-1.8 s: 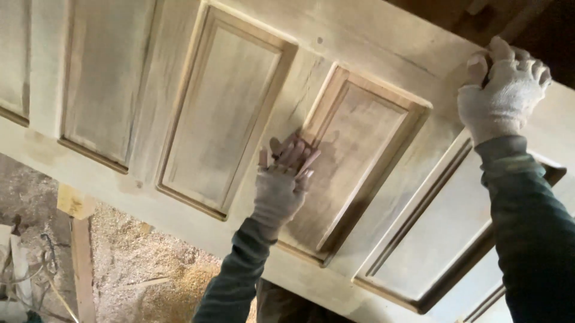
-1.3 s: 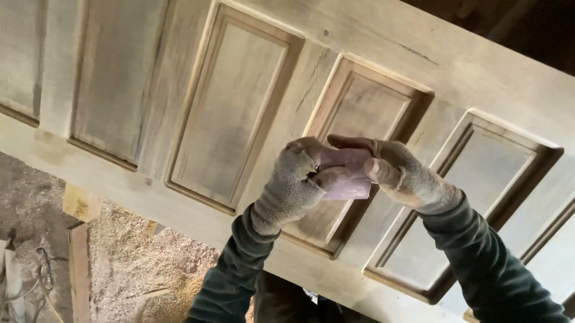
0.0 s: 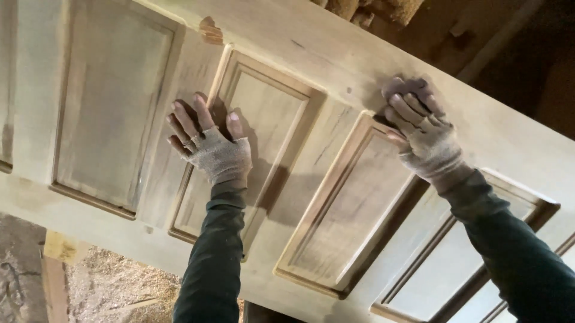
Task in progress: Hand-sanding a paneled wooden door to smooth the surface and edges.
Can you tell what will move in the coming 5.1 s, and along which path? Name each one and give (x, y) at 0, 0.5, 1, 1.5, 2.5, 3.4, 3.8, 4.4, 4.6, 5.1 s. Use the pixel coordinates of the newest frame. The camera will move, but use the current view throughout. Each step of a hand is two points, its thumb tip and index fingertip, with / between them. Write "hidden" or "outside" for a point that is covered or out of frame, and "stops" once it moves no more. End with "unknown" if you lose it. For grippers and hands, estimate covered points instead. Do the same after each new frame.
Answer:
folded purple sandpaper: (406, 95) (401, 87) (387, 85) (365, 97) (282, 3) (263, 275) (268, 271) (237, 281) (237, 285) (217, 268)
left hand: (234, 113)/(195, 97) (235, 114)/(194, 95) (233, 113)/(194, 96) (234, 111)/(196, 95) (227, 112)/(189, 98) (108, 152)/(72, 126) (75, 176)/(29, 163) (61, 184)/(18, 168) (63, 187)/(15, 170) (62, 189)/(25, 165)
right hand: (379, 125)/(380, 107) (370, 123)/(373, 104) (361, 116)/(366, 95) (330, 125)/(345, 102) (268, 55)/(264, 21) (246, 282)/(250, 271) (253, 280)/(258, 269) (216, 269)/(238, 263) (219, 269)/(246, 270) (196, 260)/(211, 256)

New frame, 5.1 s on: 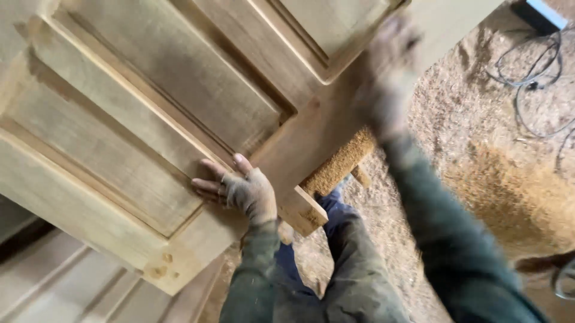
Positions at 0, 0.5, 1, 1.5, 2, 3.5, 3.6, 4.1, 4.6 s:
folded purple sandpaper: (397, 38) (363, 87) (330, 106) (312, 130) (322, 113) (301, 144) (302, 142) (317, 124) (311, 133)
left hand: (235, 155)/(199, 162) (144, 58)/(104, 52) (144, 56)/(101, 49) stops
right hand: (375, 74)/(375, 36) (329, 106)/(338, 74) (301, 124)/(312, 96) (286, 148)/(302, 112) (294, 129)/(312, 98) (281, 153)/(291, 123) (280, 149)/(294, 125) (288, 146)/(300, 114) (296, 135)/(305, 106)

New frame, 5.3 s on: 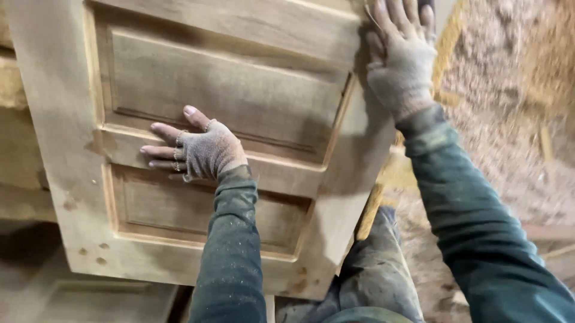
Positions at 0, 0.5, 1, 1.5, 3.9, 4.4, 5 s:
folded purple sandpaper: (400, 13) (341, 201) (344, 167) (336, 196) (155, 282) hidden hidden
left hand: (186, 114)/(150, 132) (186, 119)/(143, 116) stops
right hand: (368, 48)/(364, 11) (320, 215)/(320, 194) (312, 188)/(322, 169) (316, 211)/(320, 190) (141, 276)/(152, 276) outside outside

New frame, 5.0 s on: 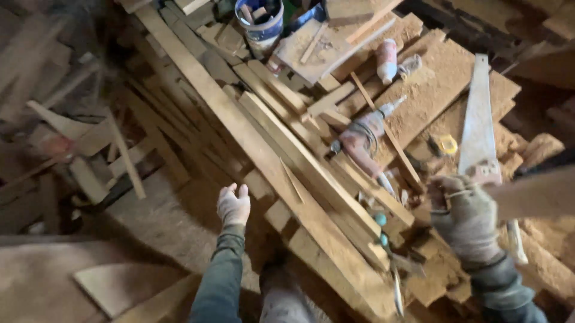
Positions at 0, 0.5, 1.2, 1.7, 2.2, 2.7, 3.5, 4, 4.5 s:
thin flat wooden stick: (314, 42) (314, 42) (313, 41) (346, 41) (337, 37) (334, 40) hidden hidden (352, 105)
left hand: (244, 189)/(235, 188) (241, 118)/(226, 120) (246, 115)/(228, 110) (246, 115)/(229, 110) (247, 117)/(230, 111) (248, 117)/(230, 111) (260, 95)/(242, 89) (294, 65)/(291, 77) (295, 120)/(301, 129)
right hand: (434, 184)/(432, 180) (317, 89)/(321, 81) (309, 49)/(316, 53) (346, 44)/(349, 39) (334, 35)/(343, 37) (336, 37)/(342, 39) (340, 44)/(340, 40) (327, 44)/(327, 50) (349, 109)/(347, 107)

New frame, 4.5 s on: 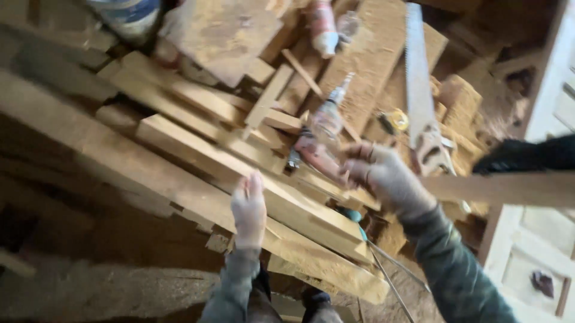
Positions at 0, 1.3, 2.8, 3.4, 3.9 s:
thin flat wooden stick: (340, 154) outside outside (569, 226) outside
left hand: (254, 175)/(263, 177) outside (570, 231)/(572, 229) (551, 232)/(563, 229) (561, 230)/(572, 231)
right hand: (343, 169)/(338, 164) outside outside outside outside

